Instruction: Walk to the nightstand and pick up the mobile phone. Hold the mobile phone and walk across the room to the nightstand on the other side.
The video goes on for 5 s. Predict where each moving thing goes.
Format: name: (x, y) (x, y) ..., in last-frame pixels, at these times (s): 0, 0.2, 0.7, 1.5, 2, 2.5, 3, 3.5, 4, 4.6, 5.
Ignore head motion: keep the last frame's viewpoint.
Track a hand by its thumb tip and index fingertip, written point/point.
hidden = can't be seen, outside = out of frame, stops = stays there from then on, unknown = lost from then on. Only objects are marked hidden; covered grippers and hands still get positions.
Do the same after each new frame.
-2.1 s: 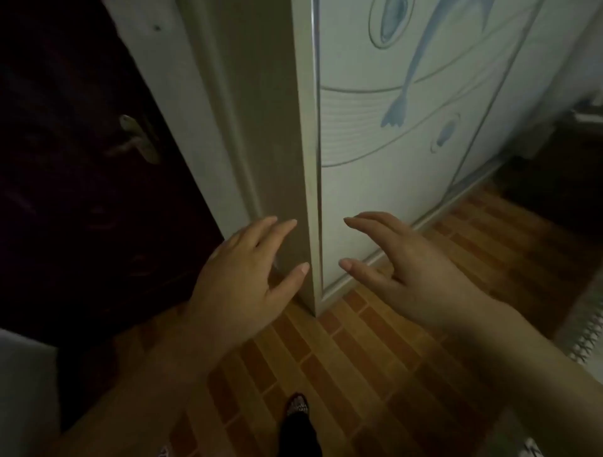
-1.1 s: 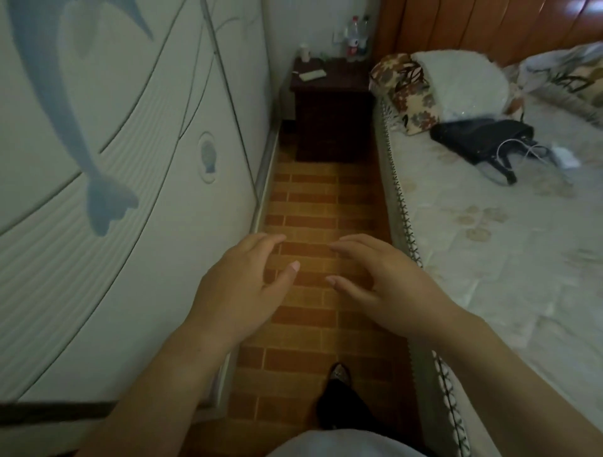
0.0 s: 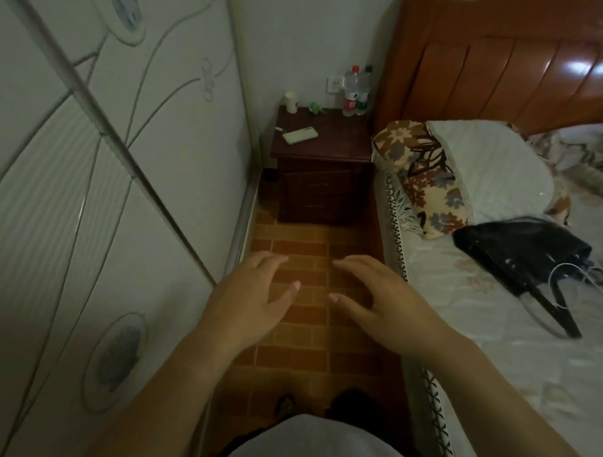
mobile phone in a pale case: (301, 136) (301, 136) (301, 136) (301, 136) (301, 136) (301, 136) (300, 135) (300, 117) (312, 67) (319, 92) (367, 153)
left hand: (301, 281)/(292, 251) (311, 231)/(303, 210) (326, 105)/(321, 96) (290, 67)/(285, 67) (291, 95)/(283, 97) (282, 126)/(276, 131) (281, 131)/(274, 137) (282, 121)/(275, 119) (289, 77)/(281, 73) (307, 97)/(292, 97) (363, 179)/(344, 188)
right hand: (329, 295)/(329, 255) (341, 243)/(342, 217) (344, 102)/(343, 91) (308, 59)/(306, 55) (307, 97)/(301, 91) (293, 138)/(283, 129) (292, 142)/(281, 135) (294, 117)/(286, 109) (303, 67)/(293, 59) (308, 99)/(288, 91) (359, 169)/(332, 168)

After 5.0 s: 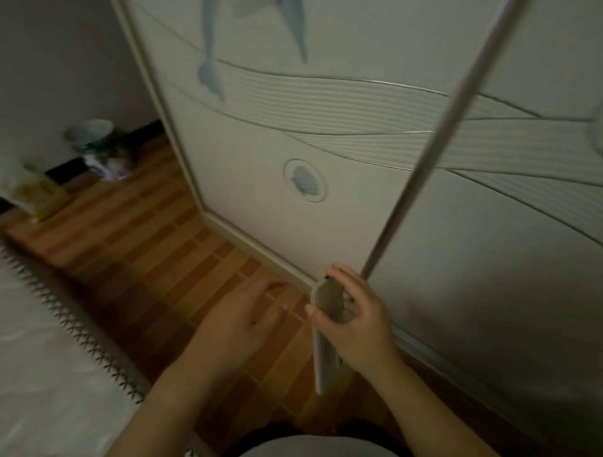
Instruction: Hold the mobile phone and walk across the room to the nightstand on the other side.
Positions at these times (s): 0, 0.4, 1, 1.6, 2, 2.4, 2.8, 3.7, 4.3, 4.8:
mobile phone in a pale case: (326, 335) (216, 266) (185, 152) (22, 95) outside outside outside outside outside outside
left hand: (291, 303)/(293, 277) (185, 255)/(182, 237) (154, 145)/(150, 143) outside outside outside outside outside outside unknown
right hand: (307, 309)/(319, 268) (199, 254)/(202, 217) (167, 141)/(169, 125) (7, 91)/(8, 76) outside outside outside outside outside unknown

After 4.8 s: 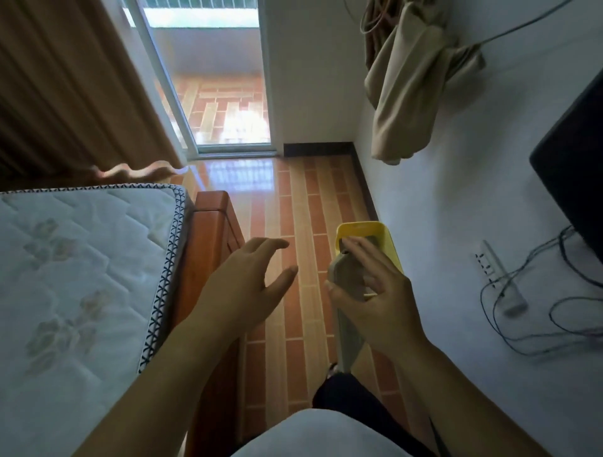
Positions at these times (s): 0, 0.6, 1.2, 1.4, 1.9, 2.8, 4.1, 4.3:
mobile phone in a pale case: (347, 311) (309, 107) (216, 38) (189, 30) (125, 13) outside outside outside
left hand: (299, 269)/(294, 240) (281, 99)/(277, 92) (196, 38)/(191, 35) (167, 30)/(162, 30) (104, 19)/(98, 20) outside outside outside
right hand: (328, 284)/(344, 235) (296, 97)/(302, 79) (204, 31)/(205, 21) (177, 23)/(177, 17) (115, 13)/(105, 3) outside outside outside

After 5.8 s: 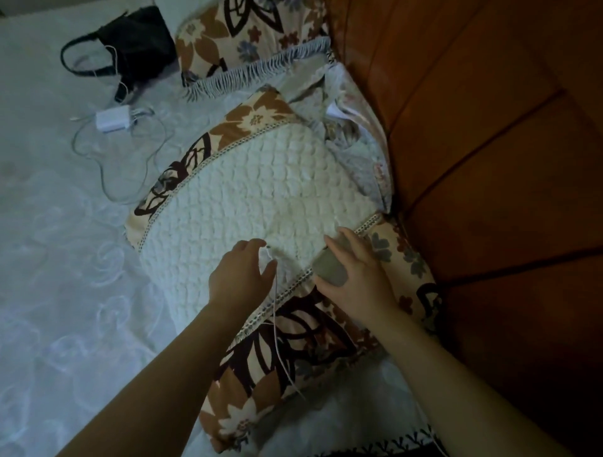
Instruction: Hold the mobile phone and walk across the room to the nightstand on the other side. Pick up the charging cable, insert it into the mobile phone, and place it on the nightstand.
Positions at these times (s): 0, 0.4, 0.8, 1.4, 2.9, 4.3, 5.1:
mobile phone in a pale case: (336, 270) (342, 284) (345, 288) (352, 365) hidden hidden hidden
white charging cable: (279, 353) (280, 363) (286, 383) (259, 453) outside hidden hidden
left hand: (275, 258)/(263, 239) (280, 265)/(271, 248) (283, 273)/(291, 258) (300, 342)/(324, 324) unknown
right hand: (313, 276)/(324, 237) (323, 296)/(345, 252) (326, 299)/(352, 255) (314, 381)/(371, 313) unknown

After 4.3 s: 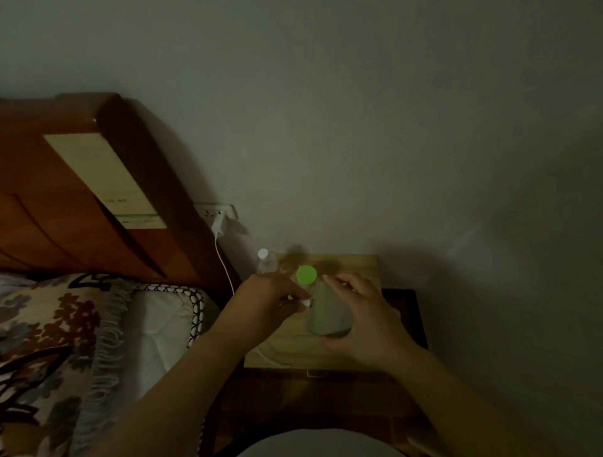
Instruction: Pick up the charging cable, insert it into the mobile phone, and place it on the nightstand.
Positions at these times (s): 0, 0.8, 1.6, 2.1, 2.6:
mobile phone in a pale case: (330, 309) (335, 314) (343, 313) (342, 324) (344, 327)
white charging cable: (261, 354) (267, 362) (255, 324) (274, 369) (248, 337)
left hand: (304, 305)/(310, 296) (311, 312)/(315, 305) (316, 308)/(316, 289) (310, 316)/(306, 305) (307, 325)/(304, 315)
right hand: (315, 339)/(322, 271) (323, 345)/(325, 276) (331, 333)/(336, 284) (332, 336)/(336, 304) (327, 337)/(330, 311)

